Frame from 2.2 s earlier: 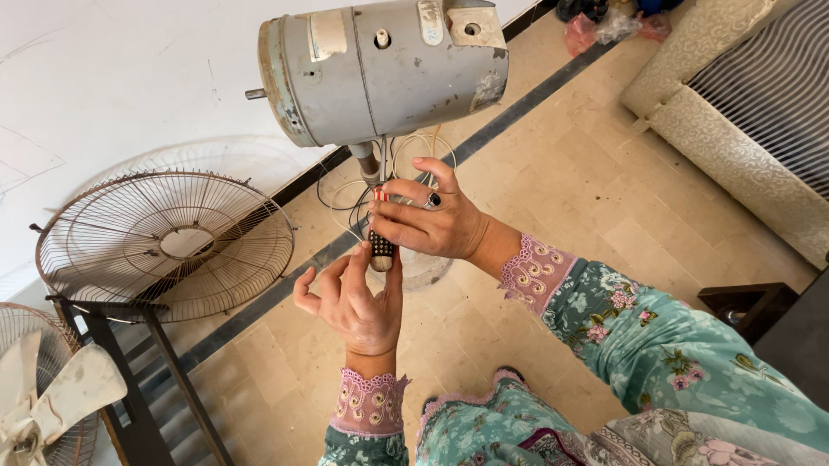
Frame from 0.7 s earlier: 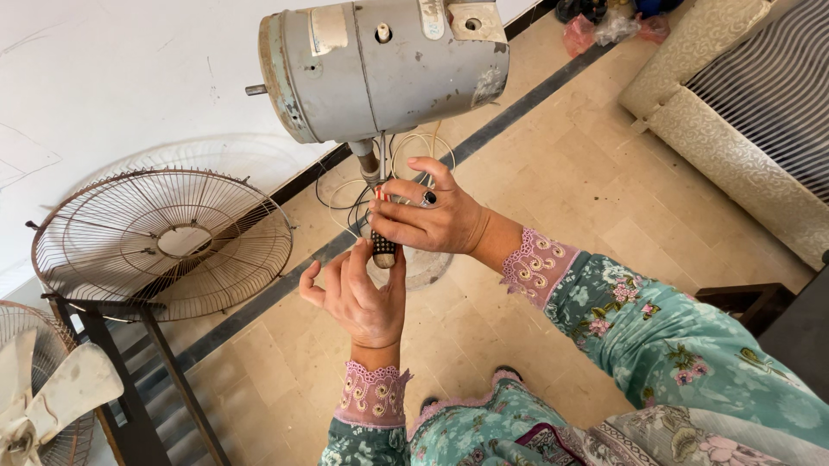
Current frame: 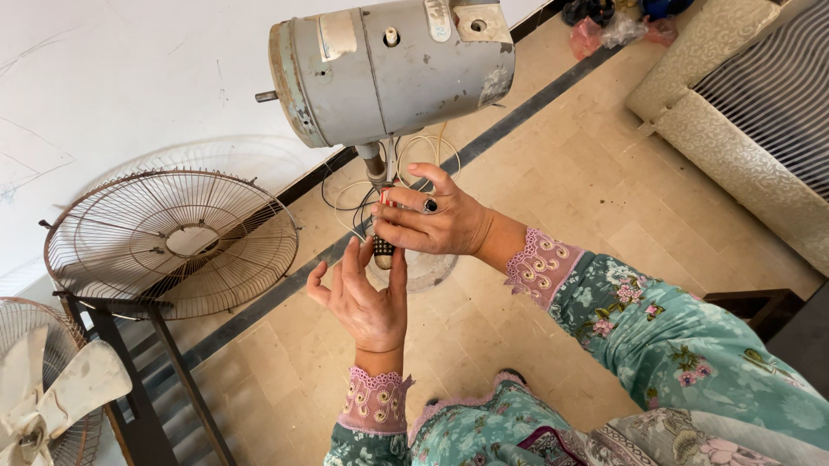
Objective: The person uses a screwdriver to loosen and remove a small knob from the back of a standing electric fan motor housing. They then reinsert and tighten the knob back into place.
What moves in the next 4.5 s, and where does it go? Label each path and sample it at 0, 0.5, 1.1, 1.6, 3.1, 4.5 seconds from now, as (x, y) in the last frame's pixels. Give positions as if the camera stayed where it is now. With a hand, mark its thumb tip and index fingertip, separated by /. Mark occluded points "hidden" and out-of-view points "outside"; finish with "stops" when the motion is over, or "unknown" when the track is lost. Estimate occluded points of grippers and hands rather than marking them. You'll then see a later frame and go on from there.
screwdriver with stars-and-stripes handle: (385, 211) (388, 209) (393, 207) stops
left hand: (397, 248)/(355, 238) (401, 244)/(367, 238) (409, 241)/(373, 228) (421, 239)/(369, 218) (414, 233)/(354, 208) (416, 230)/(352, 209)
right hand: (386, 212)/(383, 224) (388, 209)/(382, 211) (384, 205)/(414, 157) (394, 194)/(426, 160) (395, 189)/(418, 170) (392, 190)/(415, 173)

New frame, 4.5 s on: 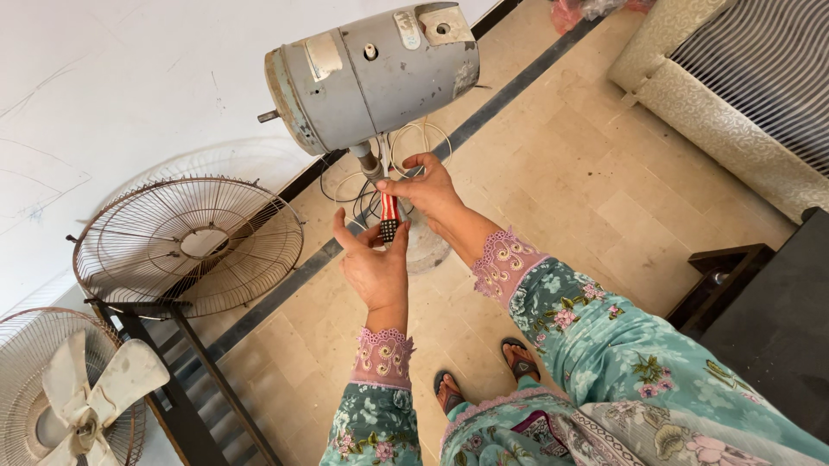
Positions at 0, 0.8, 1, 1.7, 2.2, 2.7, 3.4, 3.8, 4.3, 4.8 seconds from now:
left hand: (407, 227)/(340, 210) (410, 226)/(341, 207) (405, 223)/(343, 207) (406, 236)/(359, 213) (415, 236)/(369, 214) (418, 235)/(353, 209) (418, 234)/(353, 209) (420, 233)/(352, 209) (420, 231)/(350, 210) (415, 231)/(344, 212)

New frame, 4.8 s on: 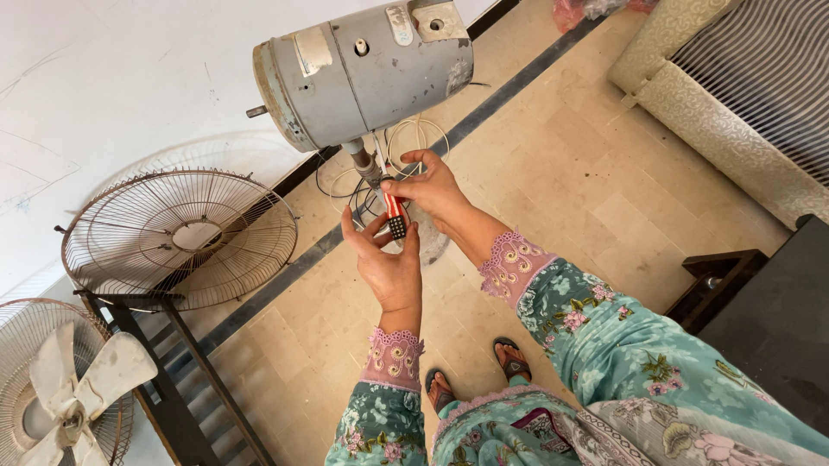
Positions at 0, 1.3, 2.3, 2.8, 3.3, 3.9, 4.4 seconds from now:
screwdriver with stars-and-stripes handle: (390, 197) (391, 199) (389, 199) (390, 201) (391, 200) (381, 205) (374, 205)
left hand: (417, 226)/(345, 206) (416, 225)/(345, 200) (413, 223)/(343, 201) (415, 222)/(346, 199) (413, 221)/(350, 200) (394, 231)/(343, 213) (388, 236)/(339, 219)
right hand: (384, 185)/(402, 158) (382, 187)/(405, 156) (383, 185)/(406, 160) (383, 186)/(407, 158) (385, 186)/(406, 156) (389, 159)/(396, 144) (387, 136)/(389, 137)

